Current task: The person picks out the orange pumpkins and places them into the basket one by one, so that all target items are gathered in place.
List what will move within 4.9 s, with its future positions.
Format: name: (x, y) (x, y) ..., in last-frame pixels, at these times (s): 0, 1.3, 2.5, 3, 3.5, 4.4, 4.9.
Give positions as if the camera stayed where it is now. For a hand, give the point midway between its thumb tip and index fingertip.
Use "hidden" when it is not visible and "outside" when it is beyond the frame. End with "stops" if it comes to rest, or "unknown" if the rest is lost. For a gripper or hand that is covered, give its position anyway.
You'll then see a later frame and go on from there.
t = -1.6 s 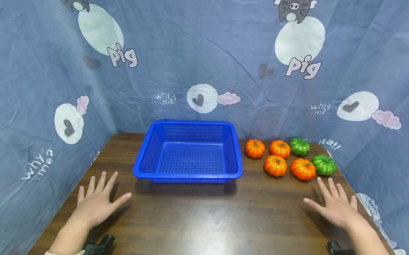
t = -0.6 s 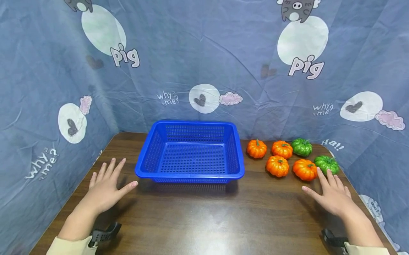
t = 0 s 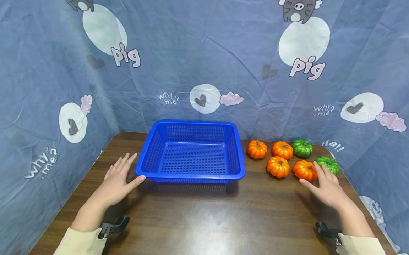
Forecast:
orange pumpkin: (305, 171) (305, 171) (305, 171) (293, 166) (271, 155) (215, 145) (191, 145)
right hand: (300, 169) (300, 168) (301, 168) (289, 163) (266, 152) (211, 142) (186, 142)

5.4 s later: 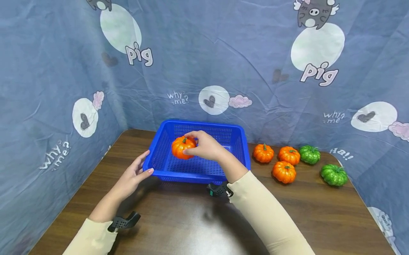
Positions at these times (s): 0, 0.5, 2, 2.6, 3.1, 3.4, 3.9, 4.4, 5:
orange pumpkin: (183, 147) (174, 155) (174, 162) stops
right hand: (178, 145) (169, 152) (170, 159) (172, 157) (183, 150) (194, 148) (217, 146) (242, 148) (273, 156)

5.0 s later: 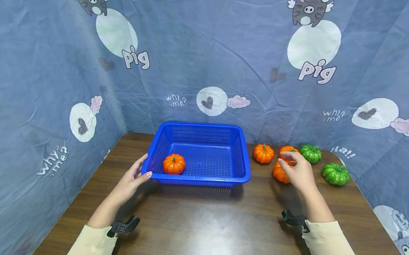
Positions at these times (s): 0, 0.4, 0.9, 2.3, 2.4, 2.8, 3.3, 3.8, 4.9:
orange pumpkin: (282, 172) (282, 172) (282, 172) (284, 172) (284, 172) (285, 171) (284, 169) (280, 164) (253, 145)
right hand: (272, 156) (281, 161) (284, 165) (282, 168) (282, 168) (283, 167) (282, 164) (278, 159) (251, 140)

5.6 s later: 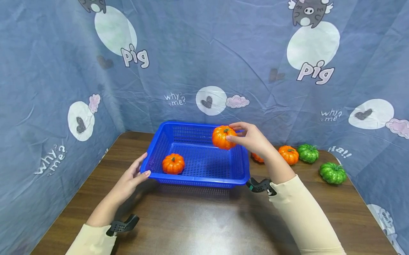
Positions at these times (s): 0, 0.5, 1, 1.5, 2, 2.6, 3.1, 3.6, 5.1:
orange pumpkin: (224, 137) (208, 138) (202, 137) (200, 145) (197, 150) stops
right hand: (221, 132) (205, 133) (197, 133) (195, 140) (192, 146) (192, 146) (195, 137) (205, 133) (241, 139)

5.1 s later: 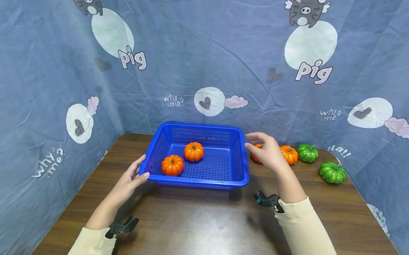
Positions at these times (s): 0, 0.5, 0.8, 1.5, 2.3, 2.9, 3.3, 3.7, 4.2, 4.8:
orange pumpkin: (258, 154) (258, 154) (258, 154) (261, 153) (261, 153) (262, 153) (263, 152) (265, 152) (265, 149) (257, 148)
right hand: (239, 140) (250, 146) (256, 149) (260, 151) (258, 151) (259, 151) (261, 151) (262, 150) (263, 147) (254, 147)

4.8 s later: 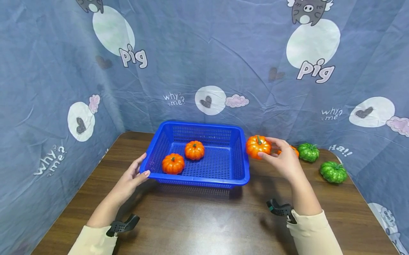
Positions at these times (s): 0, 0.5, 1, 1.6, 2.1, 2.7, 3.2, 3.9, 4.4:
orange pumpkin: (258, 147) (246, 149) (233, 150) (215, 156) (210, 162) (209, 167) stops
right hand: (255, 146) (243, 148) (229, 150) (212, 153) (205, 158) (205, 164) (206, 165) (205, 159) (211, 156)

